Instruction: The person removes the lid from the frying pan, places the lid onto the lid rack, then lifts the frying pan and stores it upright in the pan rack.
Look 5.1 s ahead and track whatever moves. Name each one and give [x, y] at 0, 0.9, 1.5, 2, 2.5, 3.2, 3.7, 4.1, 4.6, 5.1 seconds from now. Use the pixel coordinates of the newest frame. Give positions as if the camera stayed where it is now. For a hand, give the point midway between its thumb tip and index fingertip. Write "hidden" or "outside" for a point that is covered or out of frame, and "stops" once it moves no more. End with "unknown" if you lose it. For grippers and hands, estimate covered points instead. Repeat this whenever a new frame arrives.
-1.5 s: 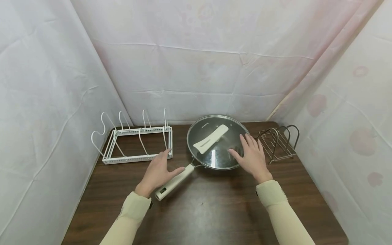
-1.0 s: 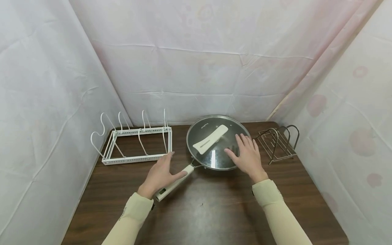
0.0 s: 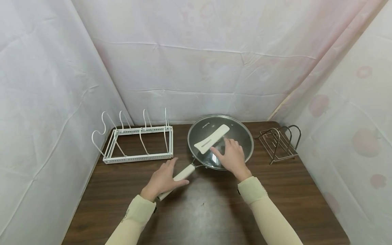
left hand: [181, 170] [183, 174] [185, 177] stops
right hand: [217, 143] [204, 146] [200, 147] [201, 147] [204, 150] [209, 153] [213, 154] [216, 156] [222, 156] [225, 156]

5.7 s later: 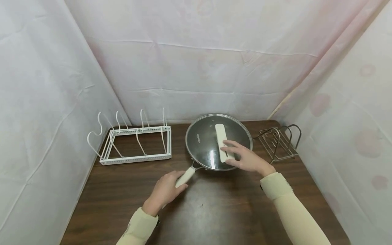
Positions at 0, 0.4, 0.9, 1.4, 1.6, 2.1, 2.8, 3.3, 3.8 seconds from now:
glass lid with cream handle: [219, 142] [220, 141] [219, 141] [219, 141] [219, 141] [219, 141] [217, 138] [217, 134] [223, 131]
right hand: [223, 155] [227, 136] [219, 145] [221, 144] [221, 143] [222, 142] [225, 137] [230, 134] [238, 133]

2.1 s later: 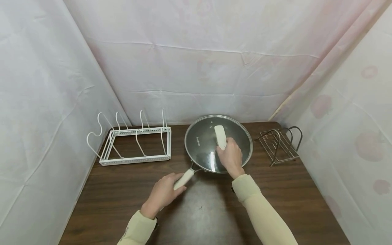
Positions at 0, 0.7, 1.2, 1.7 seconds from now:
glass lid with cream handle: [219, 143] [217, 139] [217, 135] [223, 132]
right hand: [221, 143] [224, 138] [230, 136] [237, 134]

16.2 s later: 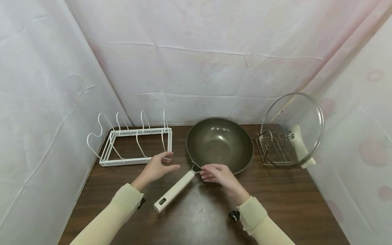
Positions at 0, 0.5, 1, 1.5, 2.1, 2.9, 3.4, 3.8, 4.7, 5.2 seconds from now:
dark frying pan with cream handle: [219, 146] [219, 146] [219, 146] [219, 146] [217, 146] [213, 144] [213, 144] [213, 144] [212, 144] [212, 138]
left hand: [175, 160] [170, 167] [170, 180] [171, 190] [183, 198] [200, 209] [207, 208] stops
right hand: [202, 169] [188, 181] [183, 176] [184, 176] [191, 181] [200, 184] [200, 184] [199, 184] [199, 184] [199, 181]

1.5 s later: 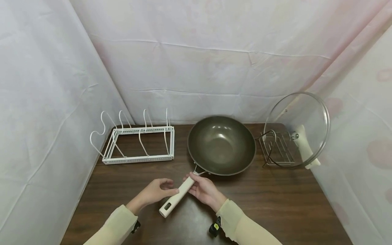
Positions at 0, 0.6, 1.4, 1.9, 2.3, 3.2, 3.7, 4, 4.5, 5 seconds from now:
dark frying pan with cream handle: [221, 146] [219, 145] [216, 143] [216, 143] [215, 143] [215, 143] [215, 137] [216, 134] [216, 125] [212, 116]
left hand: [173, 188] [185, 197] [202, 208] [209, 207] [211, 209] [210, 210] [210, 208] [211, 206] [211, 203] [210, 200]
right hand: [186, 175] [193, 180] [202, 183] [202, 184] [201, 183] [201, 183] [201, 180] [202, 177] [201, 171] [198, 167]

